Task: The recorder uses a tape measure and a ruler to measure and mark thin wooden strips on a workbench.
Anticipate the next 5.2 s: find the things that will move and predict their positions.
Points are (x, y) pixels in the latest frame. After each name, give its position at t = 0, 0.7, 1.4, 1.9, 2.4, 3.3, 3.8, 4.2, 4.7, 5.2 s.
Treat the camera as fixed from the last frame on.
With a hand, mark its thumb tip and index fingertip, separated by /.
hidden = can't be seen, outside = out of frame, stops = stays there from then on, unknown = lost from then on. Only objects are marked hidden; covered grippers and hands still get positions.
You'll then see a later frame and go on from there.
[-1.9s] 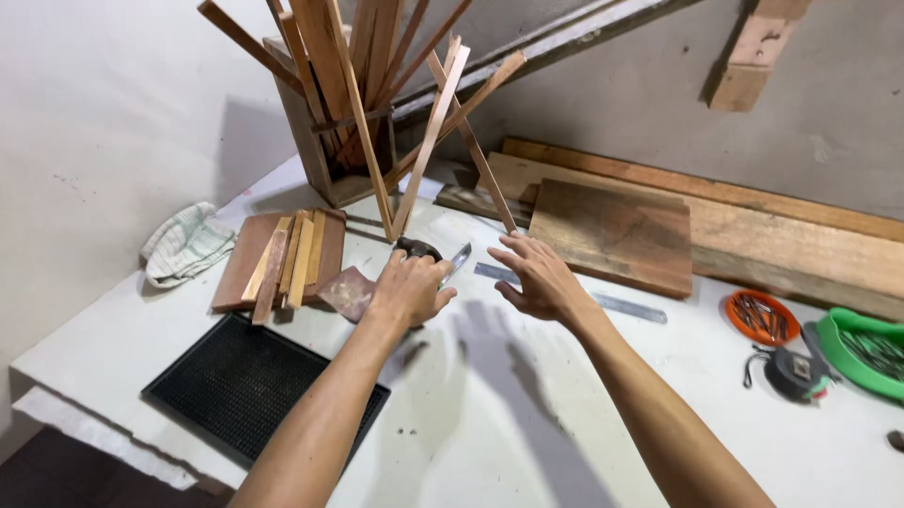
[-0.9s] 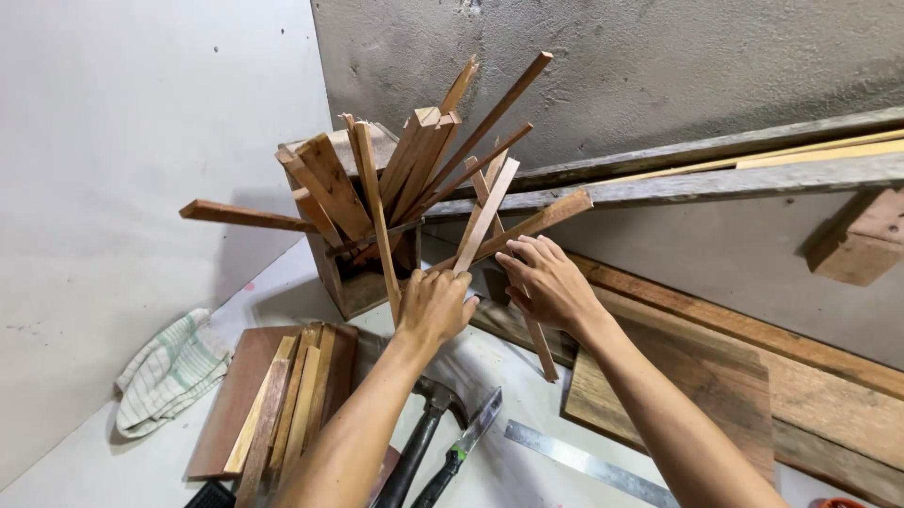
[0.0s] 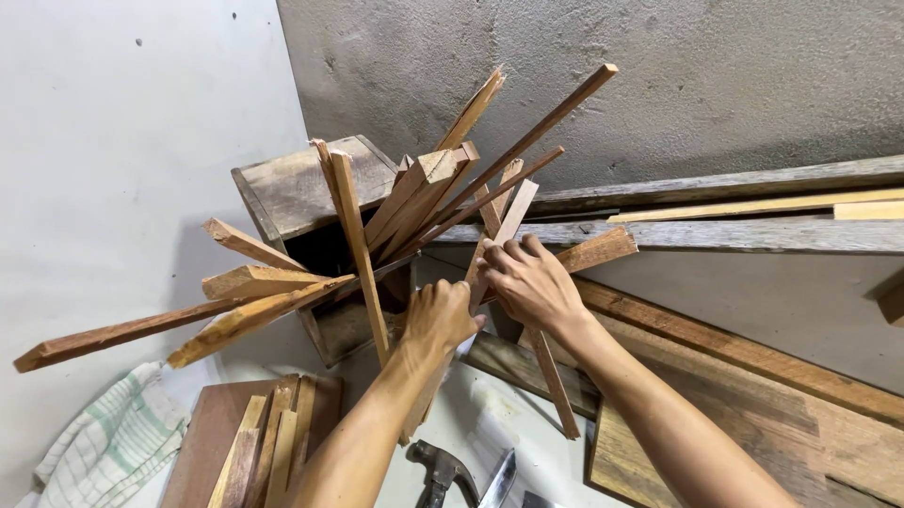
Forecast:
thin reddish-brown wooden strip: (572, 258) (572, 258) (572, 258) (484, 286) (535, 275) (544, 318) (505, 268) (497, 263) (525, 292) (626, 396)
pale yellow wooden strip: (475, 286) (485, 281) (462, 277) (448, 273) (451, 265) (432, 282) stops
left hand: (484, 319)/(461, 302) (482, 304)/(471, 302) (453, 296)/(457, 288) (447, 288)/(425, 270) (524, 293)/(516, 268) (530, 331)/(519, 315) (511, 278)/(502, 258) (505, 263)/(497, 247) (532, 303)/(530, 269) (645, 413)/(645, 366)
right hand: (495, 288)/(489, 266) (501, 280)/(500, 250) (504, 295)/(473, 248) (523, 283)/(502, 253) (574, 265)/(577, 251) (592, 320)/(583, 298) (556, 272)/(541, 223) (539, 272)/(528, 218) (597, 277)/(589, 217) (781, 406)/(782, 353)

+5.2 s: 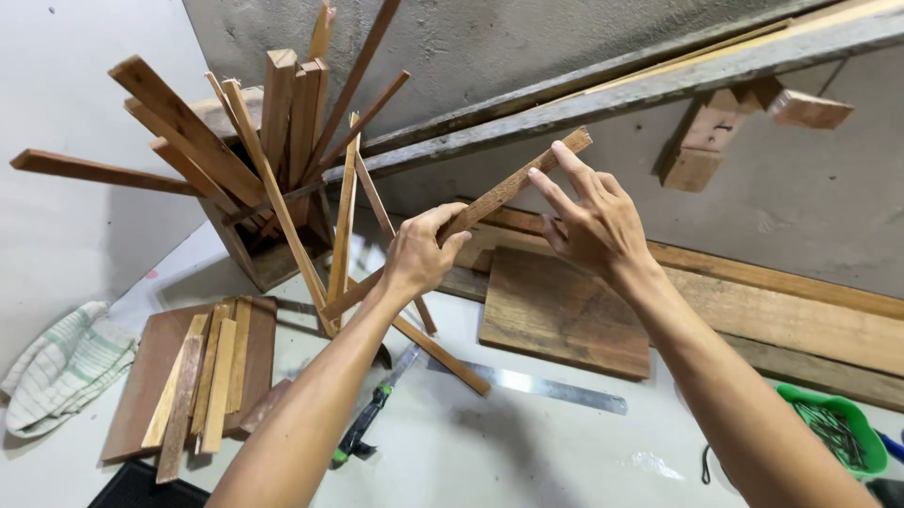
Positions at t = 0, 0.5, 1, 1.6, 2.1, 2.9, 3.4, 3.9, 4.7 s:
thin reddish-brown wooden strip: (455, 226) (561, 330) (581, 460) outside outside outside outside outside outside
left hand: (468, 234)/(465, 204) (561, 326)/(567, 291) (625, 431)/(625, 415) outside/(593, 502) outside/(578, 488) (515, 487)/(517, 480) (526, 476)/(529, 476) (527, 485)/(530, 473) outside/(613, 502)
right hand: (549, 215)/(531, 170) (681, 305)/(670, 281) (739, 440)/(740, 436) outside outside outside (621, 506)/(622, 506) outside/(629, 507) outside

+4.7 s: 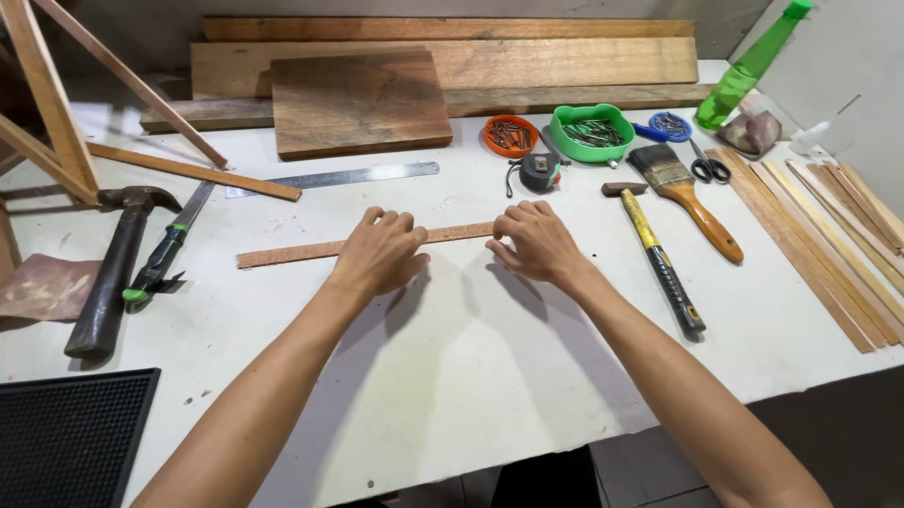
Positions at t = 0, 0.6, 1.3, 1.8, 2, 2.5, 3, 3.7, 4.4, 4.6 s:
black and green tape measure: (540, 171) (540, 171) (562, 180) (551, 165) (524, 165) (393, 193) (293, 253) (267, 276) (322, 262) (332, 261)
left hand: (425, 259)/(412, 247) (536, 210)/(530, 167) (569, 205)/(557, 159) (572, 184)/(560, 139) (538, 181)/(545, 135) (421, 200)/(419, 160) (307, 269)/(312, 215) (271, 293)/(281, 251) (328, 280)/(332, 244) (335, 280)/(342, 243)
right hand: (491, 244)/(503, 240) (592, 186)/(596, 170) (584, 177)/(580, 158) (583, 156)/(576, 148) (556, 160)/(552, 152) (422, 187)/(427, 182) (324, 248)/(332, 241) (295, 266)/(298, 260) (343, 258)/(349, 251) (356, 257)/(361, 249)

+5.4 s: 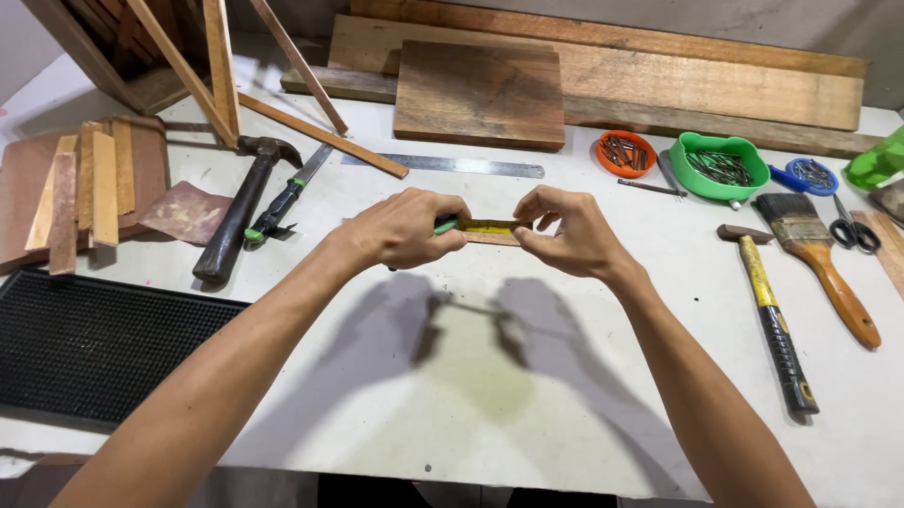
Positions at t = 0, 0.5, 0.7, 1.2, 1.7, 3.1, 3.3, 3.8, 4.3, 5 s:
black and green tape measure: (438, 226) (423, 226) (423, 222) (476, 232) (484, 239) (440, 244) (436, 242) (359, 236) (373, 235) (302, 236)
left hand: (457, 238)/(461, 230) (437, 241)/(450, 223) (444, 239)/(448, 231) (506, 233)/(506, 232) (520, 232)/(513, 235) (474, 233)/(463, 235) (465, 232)/(455, 229) (397, 225)/(392, 225) (408, 223)/(402, 230) (325, 215)/(324, 219)
right hand: (520, 231)/(521, 218) (498, 226)/(503, 224) (520, 228)/(523, 226) (584, 237)/(584, 233) (589, 241)/(590, 238) (489, 239)/(495, 233) (487, 240)/(495, 234) (489, 240)/(496, 238) (428, 229)/(437, 226) (415, 235)/(423, 233)

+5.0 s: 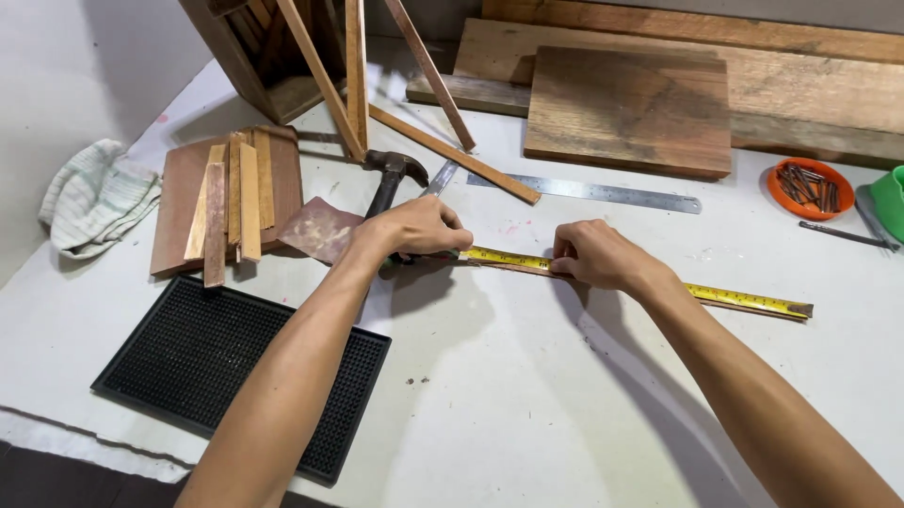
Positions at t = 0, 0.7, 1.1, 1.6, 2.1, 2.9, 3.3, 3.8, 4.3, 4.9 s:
black and green tape measure: (424, 250) (433, 246) (435, 243) (429, 225) stops
left hand: (465, 243)/(457, 242) (458, 237)/(458, 235) (475, 230)/(456, 226) (546, 238)/(524, 225) (794, 278)/(784, 267) outside outside (875, 244)/(891, 232) (654, 273)/(651, 268) (616, 266)/(613, 269)
right hand: (552, 268)/(560, 265) (551, 267)/(559, 265) (549, 263)/(557, 263) (595, 260)/(605, 254) (892, 305)/(901, 301) outside outside (891, 253)/(883, 238) (686, 280)/(684, 267) (653, 283)/(650, 274)

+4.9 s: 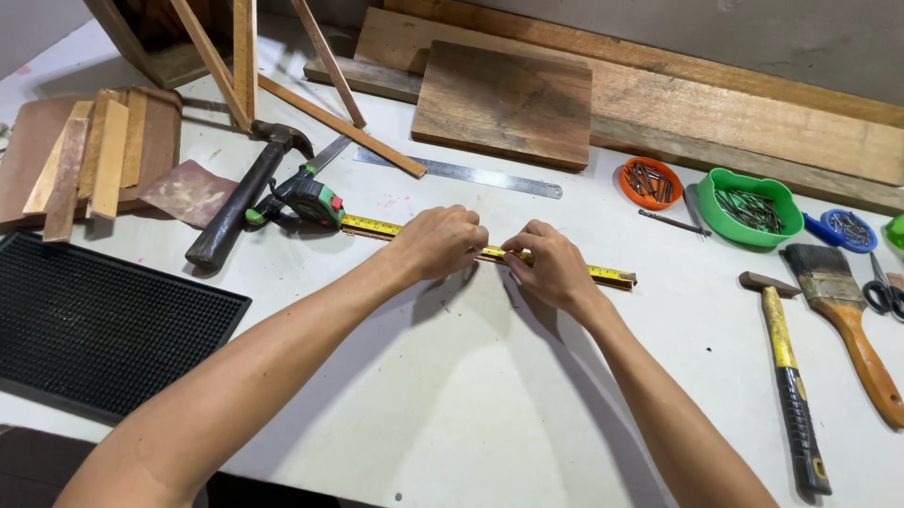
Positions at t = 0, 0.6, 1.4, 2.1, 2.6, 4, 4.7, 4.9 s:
small white chalk piece: hidden hidden (465, 256) (478, 254) (487, 252) hidden hidden hidden
left hand: (474, 245)/(473, 248) (474, 264)/(474, 259) (473, 264)/(475, 260) (488, 259)/(484, 256) (482, 248)/(481, 248) (391, 233)/(384, 237) (403, 241)/(396, 245) (391, 219)/(389, 221)
right hand: (508, 261)/(507, 254) (502, 254)/(504, 247) (499, 256)/(498, 244) (500, 257)/(498, 248) (497, 257)/(496, 250) (418, 243)/(416, 237) (418, 247)/(421, 243) (417, 247)/(420, 244)

